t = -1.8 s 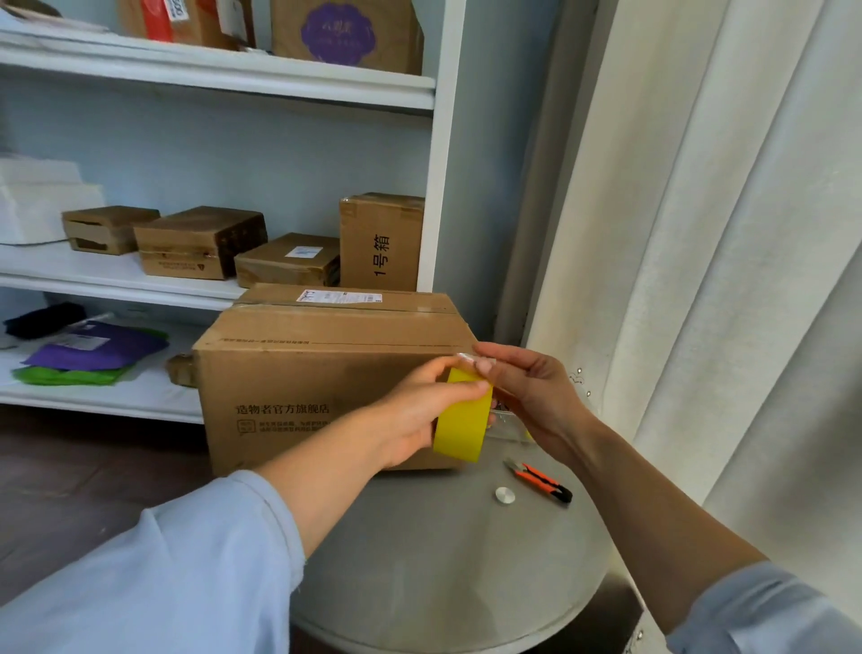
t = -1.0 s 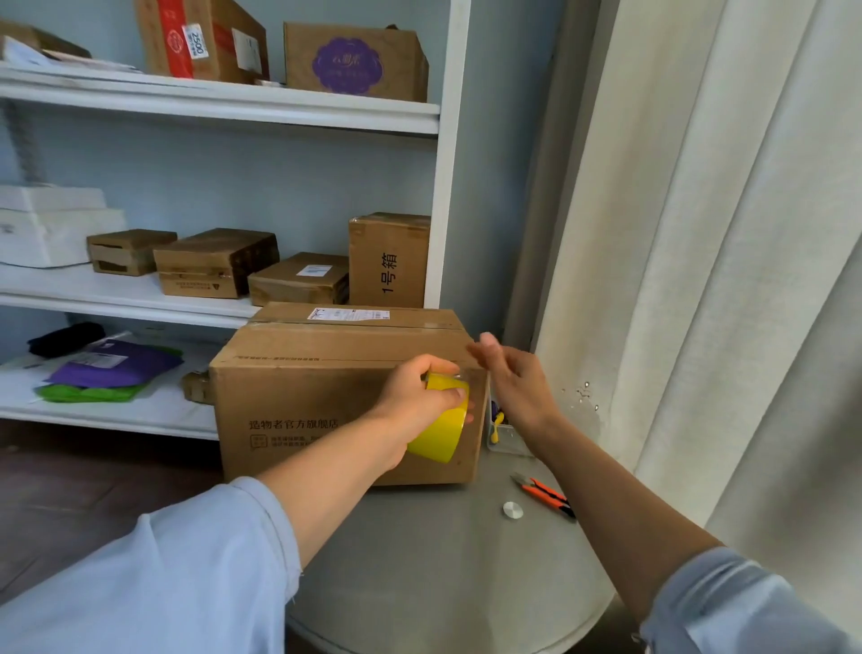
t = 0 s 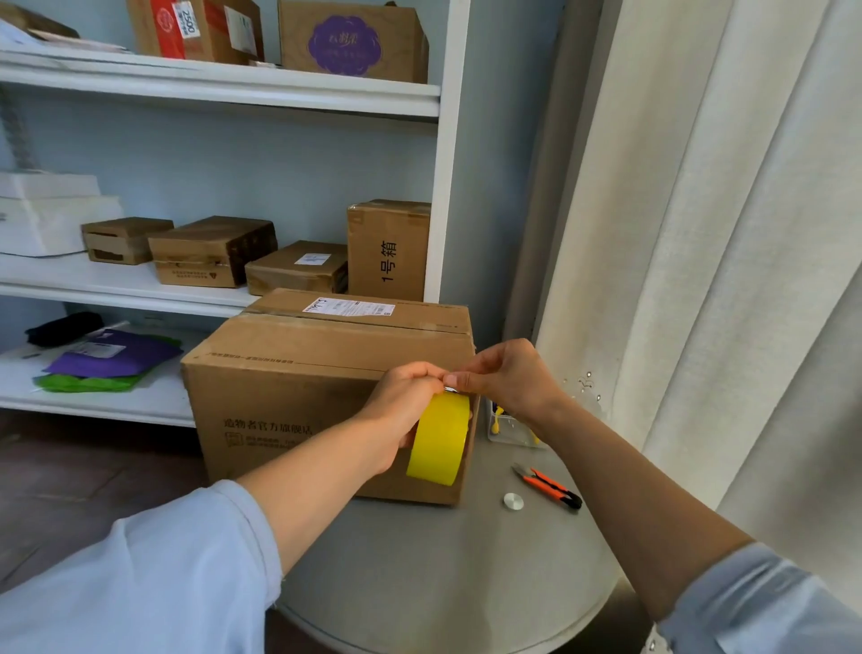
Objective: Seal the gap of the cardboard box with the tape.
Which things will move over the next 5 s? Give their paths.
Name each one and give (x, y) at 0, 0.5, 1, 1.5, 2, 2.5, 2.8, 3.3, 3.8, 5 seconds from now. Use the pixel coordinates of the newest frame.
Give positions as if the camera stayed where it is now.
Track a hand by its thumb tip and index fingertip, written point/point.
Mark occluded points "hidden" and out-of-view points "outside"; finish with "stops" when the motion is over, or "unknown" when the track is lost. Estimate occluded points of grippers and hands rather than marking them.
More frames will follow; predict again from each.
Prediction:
yellow tape roll: (439, 437) (441, 425) (443, 446) (452, 449) (453, 443) (452, 444) (456, 449) (456, 452) (461, 454) (440, 457)
left hand: (445, 377)/(463, 379) (461, 390)/(440, 360) (474, 379)/(476, 398) (478, 398)/(480, 402) (473, 385)/(477, 396) (458, 377)/(473, 399) (461, 384)/(477, 407) (461, 380)/(477, 410) (475, 395)/(474, 405) (477, 405)/(461, 406)
right hand: (442, 378)/(452, 378) (449, 360)/(451, 356) (456, 336)/(461, 336) (459, 356)/(464, 359) (454, 359)/(455, 361) (455, 361)/(457, 364) (458, 366)/(459, 368) (456, 370)/(459, 350) (459, 365)/(466, 360) (529, 468)/(533, 460)

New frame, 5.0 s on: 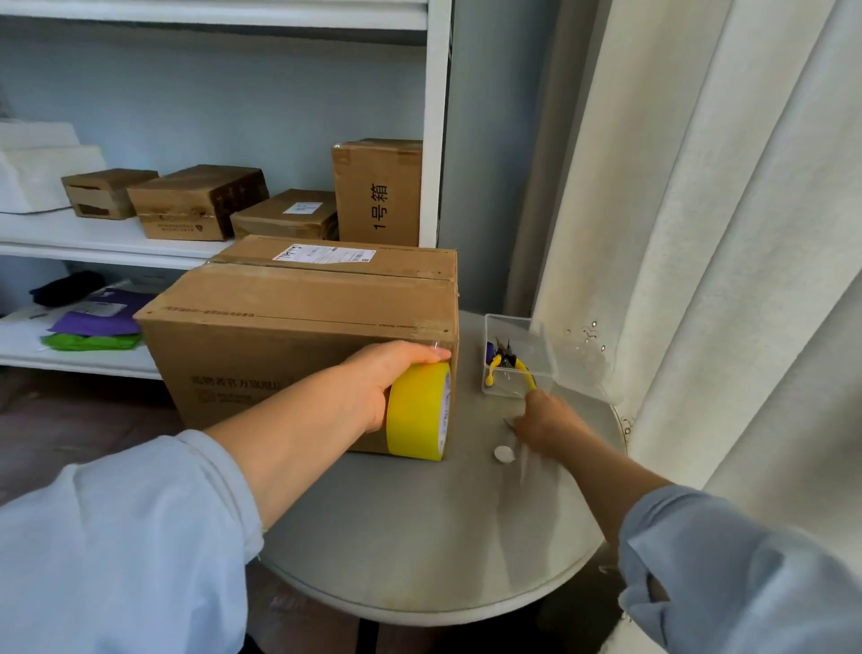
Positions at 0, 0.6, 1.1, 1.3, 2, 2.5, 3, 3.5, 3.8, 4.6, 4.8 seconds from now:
yellow tape roll: (419, 410) (390, 422) (390, 423) (389, 423) (380, 426) (344, 413) (339, 400) (319, 409) (194, 498) (284, 492) (262, 438)
large cardboard box with white label: (306, 340) (306, 340) (306, 340) (306, 340) (306, 340) (301, 351) (324, 364) (339, 358) (333, 360) (323, 346) (340, 351)
orange and black snips: hidden (506, 370) (479, 374) (469, 364) (466, 283) (443, 315) (429, 288) (408, 285) (358, 324) (361, 301) (385, 296)
left hand: (457, 356)/(443, 356) (417, 363)/(424, 369) (415, 365)/(421, 371) (413, 364)/(419, 369) (408, 357)/(415, 369) (379, 345)/(388, 363) (371, 330)/(385, 333) (369, 347)/(376, 346) (269, 453)/(279, 472) (330, 431)/(349, 449) (311, 378)/(328, 396)
right hand: (521, 420)/(526, 413) (485, 364)/(480, 379) (456, 353)/(449, 394) (441, 340)/(437, 383) (441, 295)/(458, 327) (420, 342)/(420, 310) (425, 286)/(436, 287) (404, 290)/(412, 303) (355, 326)/(366, 330) (356, 304)/(363, 318) (380, 299)/(380, 314)

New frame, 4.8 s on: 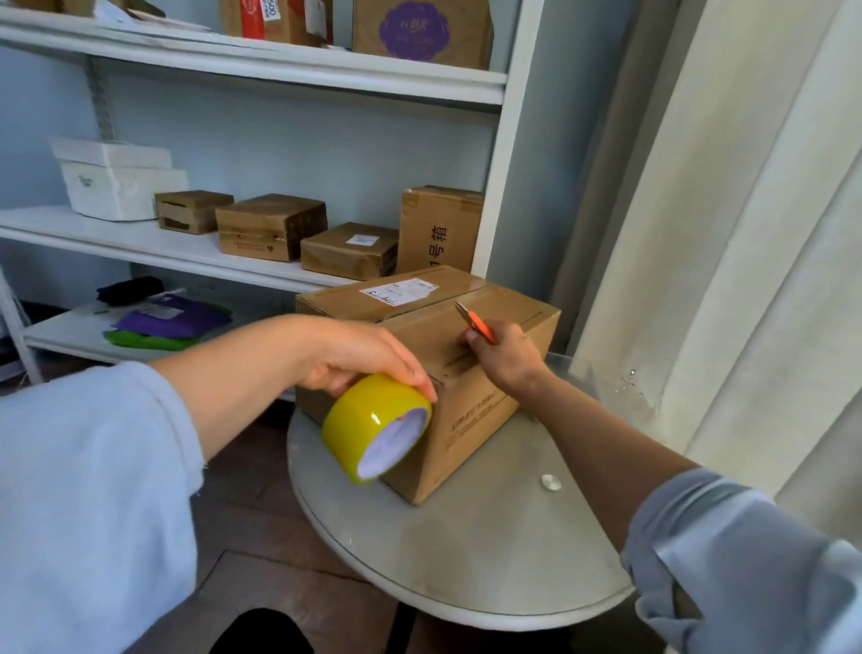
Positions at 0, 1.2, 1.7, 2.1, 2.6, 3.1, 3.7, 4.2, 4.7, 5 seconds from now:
yellow tape roll: (377, 429) (407, 409) (485, 411) (494, 422) (499, 411) (503, 421) (519, 436) (516, 431) (513, 423) (524, 425)
large cardboard box with white label: (426, 367) (427, 360) (444, 360) stops
orange and black snips: (477, 324) (487, 363) (590, 332) (553, 337) (537, 329) (541, 330) (549, 298) (567, 314) (556, 319) (565, 323)
left hand: (420, 384)/(434, 400) (447, 363)/(463, 377) (512, 356)/(529, 369) (521, 377)/(532, 378) (522, 372)/(529, 361) (525, 372)/(529, 369) (542, 384)/(543, 388) (553, 365)/(553, 381) (533, 361)/(543, 372) (546, 354)/(555, 375)
right hand: (467, 325)/(462, 339) (450, 376)/(475, 343) (548, 338)/(541, 357) (511, 362)/(514, 356) (505, 341)/(512, 342) (508, 345)/(517, 351) (518, 326)/(533, 329) (535, 338)/(551, 345) (524, 344)/(540, 350) (534, 350)/(548, 356)

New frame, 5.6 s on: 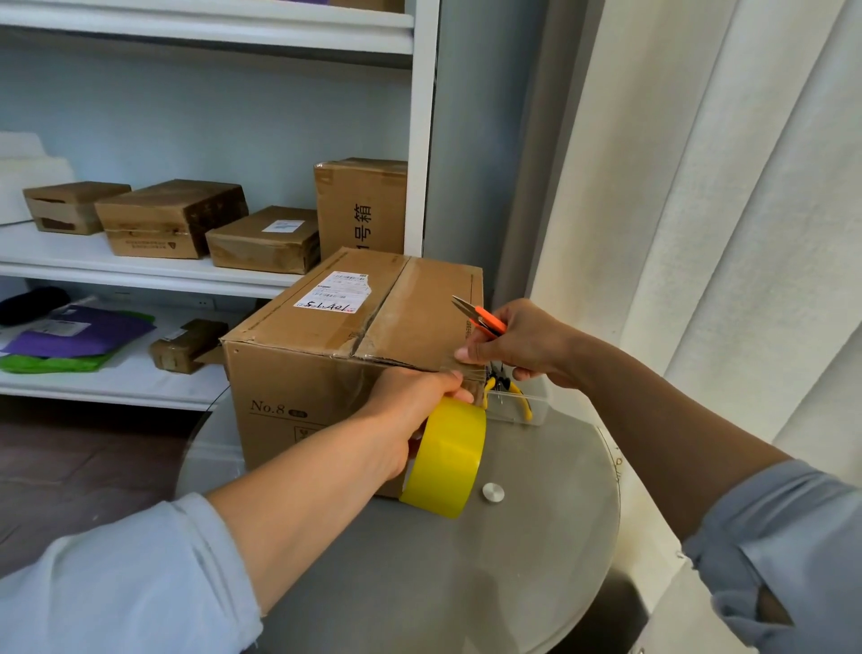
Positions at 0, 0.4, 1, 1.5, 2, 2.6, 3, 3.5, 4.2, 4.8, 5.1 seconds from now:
yellow tape roll: (444, 457) (439, 457) (440, 460) (431, 458) (393, 459) (397, 462) (397, 463) (384, 462) (285, 444) (260, 435) (272, 415)
large cardboard box with white label: (360, 368) (360, 368) (360, 368) (360, 368) (360, 368) (360, 368) (360, 368) (360, 368) (331, 369) (337, 361) (284, 367)
orange and black snips: (483, 318) (481, 323) (500, 336) (473, 327) (496, 365) (495, 398) (487, 397) (448, 354) (438, 333) (412, 327) (369, 333)
left hand: (463, 369)/(476, 390) (464, 376)/(472, 390) (465, 374)/(472, 404) (457, 371)/(461, 396) (424, 392)/(432, 404) (425, 397)/(433, 413) (427, 397)/(432, 412) (420, 398)/(426, 412) (343, 382)/(347, 393) (314, 400)/(314, 405) (297, 340)/(299, 357)
right hand: (456, 354)/(473, 359) (453, 354)/(471, 358) (474, 358)/(475, 364) (426, 344)/(456, 356) (470, 332)/(458, 387) (462, 376)/(463, 422) (445, 381)/(454, 418) (408, 367)/(422, 356) (394, 356)/(426, 361) (394, 334)/(402, 355) (350, 336)/(347, 354)

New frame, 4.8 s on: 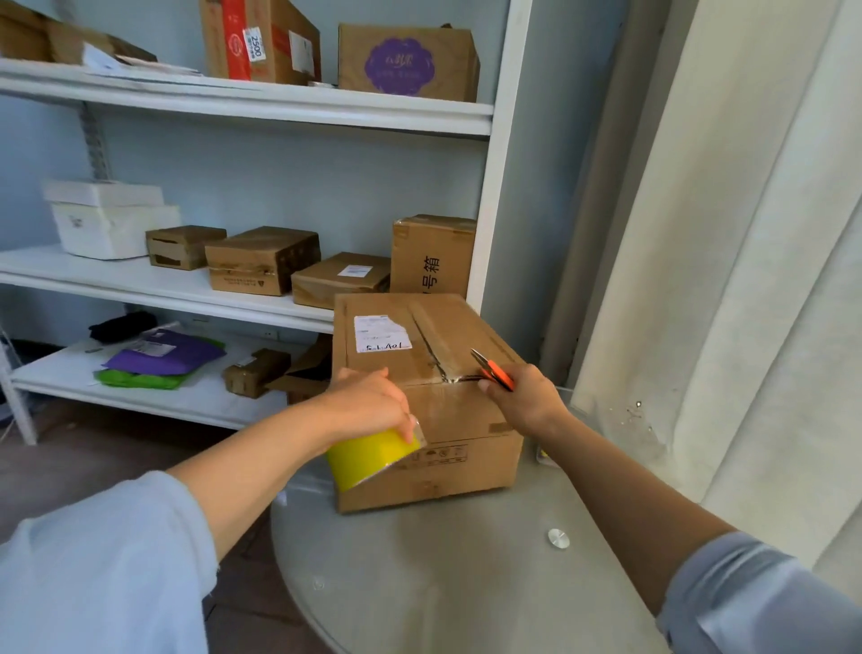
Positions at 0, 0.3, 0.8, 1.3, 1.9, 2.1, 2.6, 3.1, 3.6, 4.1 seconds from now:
yellow tape roll: (374, 456) (390, 440) (417, 415) (400, 455) (452, 470) (469, 467) (504, 472) (468, 488) (473, 490) (467, 497)
large cardboard box with white label: (424, 398) (384, 400) (399, 396) (393, 401) (373, 409) stops
orange and black snips: (496, 372) (463, 376) (479, 367) (478, 388) (502, 371) (500, 370) (542, 341) (520, 356) (518, 368) (507, 373)
left hand: (418, 430)/(421, 434) (411, 377)/(416, 392) (399, 357)/(412, 364) (415, 406)/(436, 397) (470, 421)/(485, 412) (483, 416)/(491, 412) (518, 419)/(512, 411) (492, 437)/(502, 428) (498, 431)/(507, 439) (488, 422)/(501, 447)
right hand: (479, 378)/(486, 397) (445, 377)/(444, 392) (442, 367)/(439, 372) (437, 400)/(447, 374) (466, 393)/(469, 393) (471, 387)/(473, 383) (501, 360)/(512, 368) (487, 380)/(503, 387) (486, 394)/(504, 403) (482, 400)/(497, 405)

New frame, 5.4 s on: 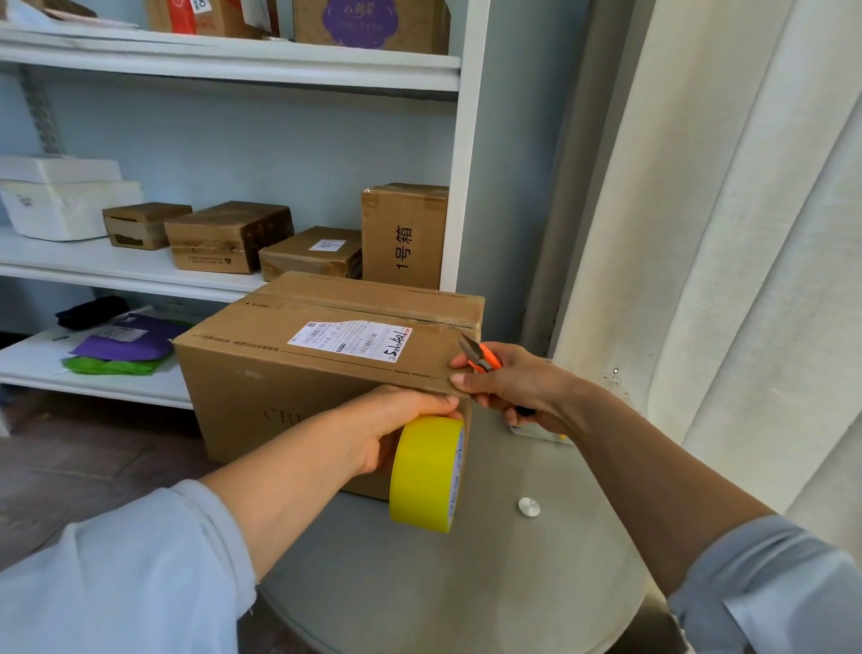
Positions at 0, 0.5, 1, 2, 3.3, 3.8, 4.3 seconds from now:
yellow tape roll: (428, 472) (429, 473) (426, 474) (390, 482) (362, 411) (218, 467) (299, 448)
large cardboard box with white label: (331, 382) (331, 382) (331, 382) (331, 382) (357, 392) (361, 392) (369, 386)
orange and black snips: (486, 359) (538, 422) (503, 405) (475, 361) (441, 336) (380, 357) (428, 352)
left hand: (460, 407)/(459, 415) (461, 416)/(465, 424) (454, 413)/(462, 420) (423, 415)/(429, 427) (388, 345)/(391, 371) (268, 405)/(263, 402) (330, 370)/(333, 393)
right hand: (449, 377)/(451, 371) (502, 396)/(494, 443) (460, 383)/(466, 423) (439, 377)/(451, 373) (424, 338)/(416, 341) (365, 357)/(364, 355) (387, 349)/(400, 370)

